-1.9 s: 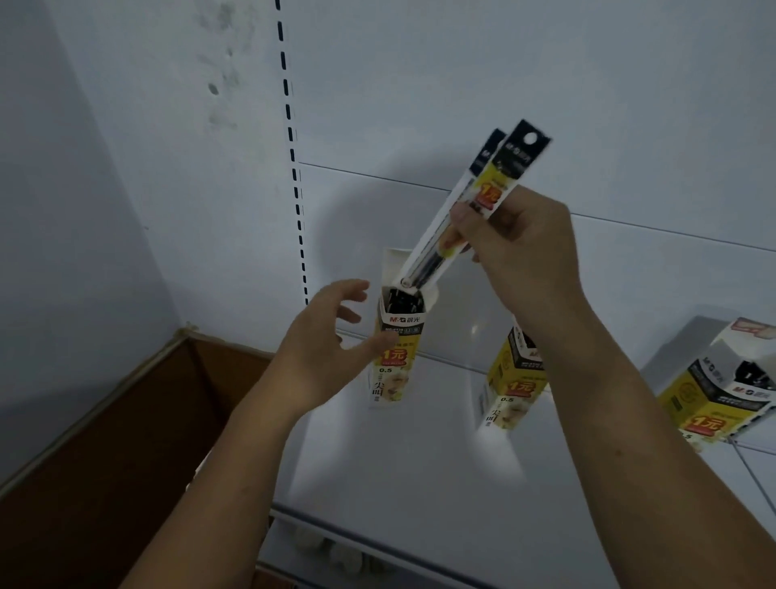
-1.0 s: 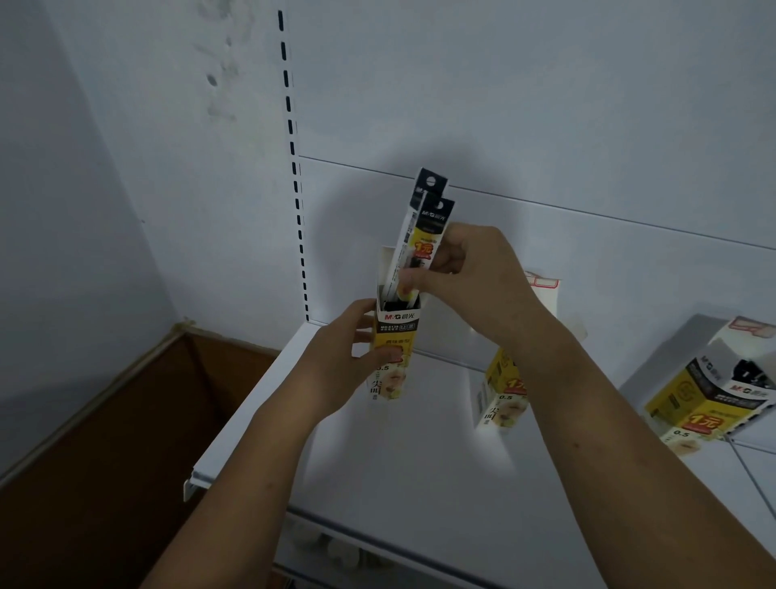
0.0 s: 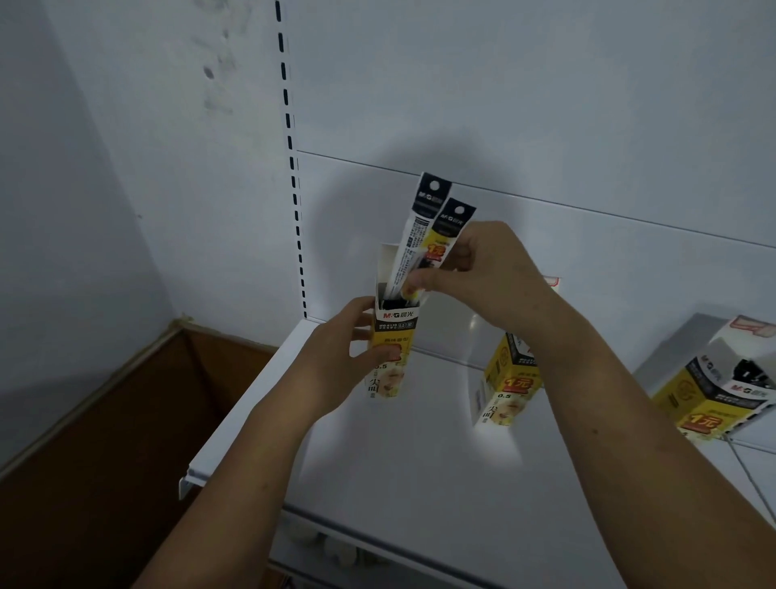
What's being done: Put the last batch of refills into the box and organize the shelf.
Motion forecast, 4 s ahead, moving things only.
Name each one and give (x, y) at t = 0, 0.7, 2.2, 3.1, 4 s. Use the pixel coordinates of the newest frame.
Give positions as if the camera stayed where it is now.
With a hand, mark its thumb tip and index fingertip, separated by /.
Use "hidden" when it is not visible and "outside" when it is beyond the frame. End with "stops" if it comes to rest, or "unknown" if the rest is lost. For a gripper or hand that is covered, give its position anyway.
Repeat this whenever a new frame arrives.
pen refill packets: (424, 243) (416, 245) (392, 241) (415, 243) (439, 233)
right hand: (412, 277)/(413, 262) (403, 286)/(405, 268) (408, 296)/(399, 301) (416, 246)/(413, 245) (433, 231)/(435, 228)

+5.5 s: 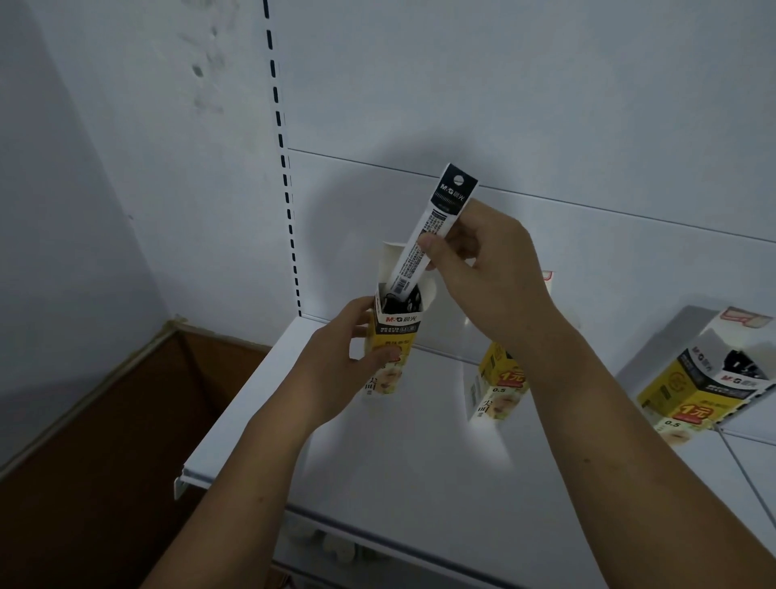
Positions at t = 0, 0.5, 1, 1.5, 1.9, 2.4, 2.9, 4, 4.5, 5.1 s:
pen refill packets: (428, 234) (432, 235) (411, 270) (398, 292) hidden hidden hidden hidden hidden hidden
yellow refill box: (393, 342) (390, 344) (392, 344) (389, 345) (388, 346) (386, 345) (381, 350) stops
left hand: (393, 347)/(384, 301) (394, 349)/(382, 303) (392, 349)/(383, 302) (392, 350)/(382, 307) (392, 350)/(382, 304) (389, 347)/(382, 307) (384, 349)/(358, 278) (379, 353)/(383, 301) (383, 354)/(376, 298) (380, 352)/(381, 310)
right hand: (427, 235)/(426, 232) (429, 241)/(425, 236) (405, 264)/(405, 254) (399, 287)/(390, 289) (399, 285)/(390, 303) (401, 288)/(387, 307) (409, 308)/(423, 270) (409, 269)/(393, 264) (402, 304)/(389, 290) (410, 326)/(392, 309)

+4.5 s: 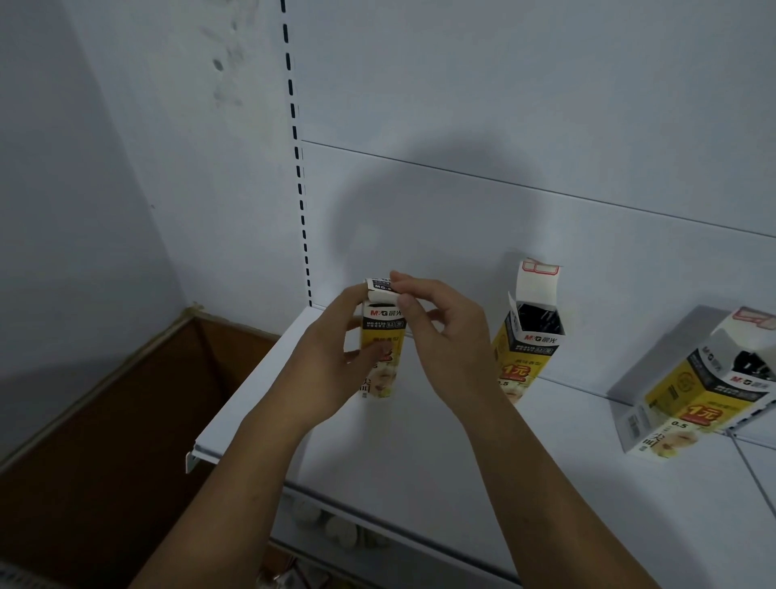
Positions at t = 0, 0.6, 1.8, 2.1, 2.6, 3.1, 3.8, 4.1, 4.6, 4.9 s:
yellow refill box: (382, 341) (384, 342) (429, 300) stops
yellow refill box: (525, 352) (525, 352) (525, 352) (525, 352) (525, 352) (534, 377) (531, 386) stops
left hand: (387, 343)/(382, 287) (385, 340)/(386, 298) (421, 321)/(417, 251) (442, 337)/(423, 279) (529, 395)/(504, 330) (547, 373)/(547, 314) (526, 392)/(544, 338) (529, 390)/(550, 339) (530, 387)/(543, 333) (528, 389)/(540, 339)
right hand: (407, 294)/(394, 279) (415, 316)/(397, 299) (416, 341)/(446, 291) (448, 414)/(482, 351) (544, 409)/(570, 359) (552, 367)/(571, 318) (600, 327)/(590, 311) (580, 291)/(554, 283) (565, 358)/(558, 337) (568, 357)/(560, 338)

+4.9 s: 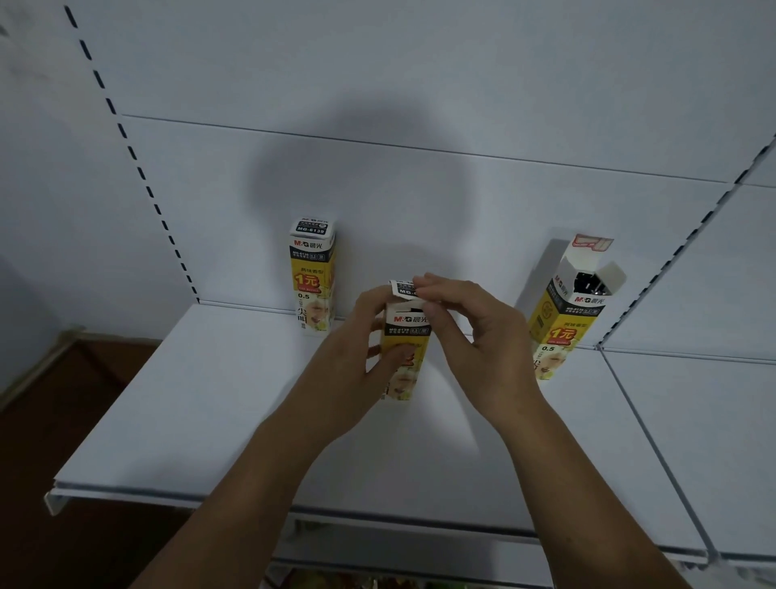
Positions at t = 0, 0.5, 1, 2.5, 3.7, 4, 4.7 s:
yellow refill box: (405, 341) (406, 341) (404, 341) (400, 338) (409, 284) stops
yellow refill box: (565, 321) (565, 321) (565, 321) (565, 321) (565, 321) (565, 321) (546, 328)
left hand: (406, 344)/(403, 293) (403, 348)/(403, 282) (402, 344)/(403, 284) (396, 376)/(390, 299) (457, 337)/(448, 288) (575, 350)/(563, 282) (549, 322)/(573, 278)
right hand: (432, 306)/(421, 289) (434, 298)/(427, 276) (427, 302)/(426, 285) (403, 371)/(429, 299) (495, 385)/(511, 332) (577, 375)/(603, 337) (571, 330)/(586, 287)

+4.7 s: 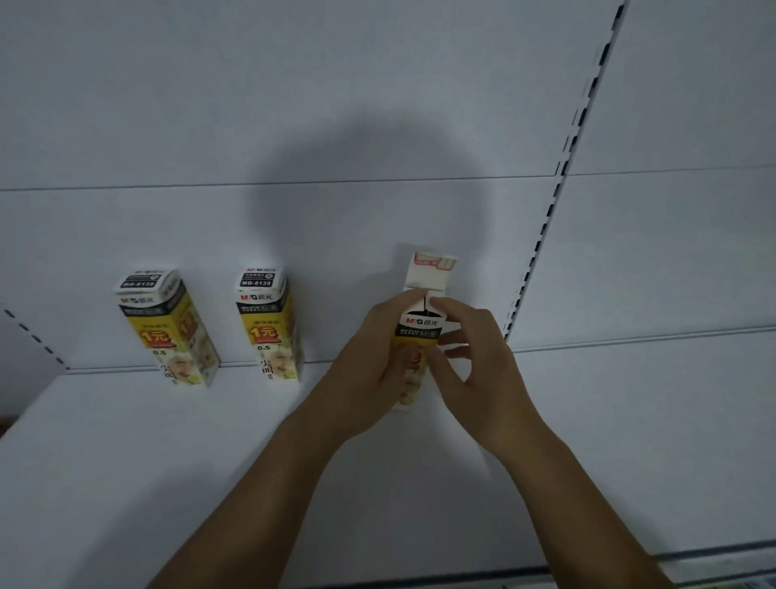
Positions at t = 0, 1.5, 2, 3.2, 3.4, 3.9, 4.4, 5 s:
yellow refill box: (169, 329) (169, 329) (169, 329) (169, 329) (166, 330) (222, 327) (276, 324) (261, 329)
yellow refill box: (269, 325) (269, 325) (269, 325) (269, 325) (269, 325) (269, 325) (299, 322) (284, 325)
yellow refill box: (413, 347) (386, 353) (385, 356) (368, 328) (366, 321) (330, 321) (349, 319) (338, 323)
left hand: (407, 343)/(420, 294) (385, 349)/(390, 306) (387, 353)/(368, 297) (198, 345)/(161, 321) (178, 368)/(121, 328) (233, 361)/(205, 329) (285, 360)/(254, 332) (276, 319)/(267, 272)
right hand: (430, 348)/(434, 302) (404, 312)/(392, 293) (412, 323)/(396, 309) (368, 355)/(384, 311) (363, 353)/(378, 306) (325, 358)/(337, 318) (304, 353)/(351, 314) (321, 305)/(328, 268)

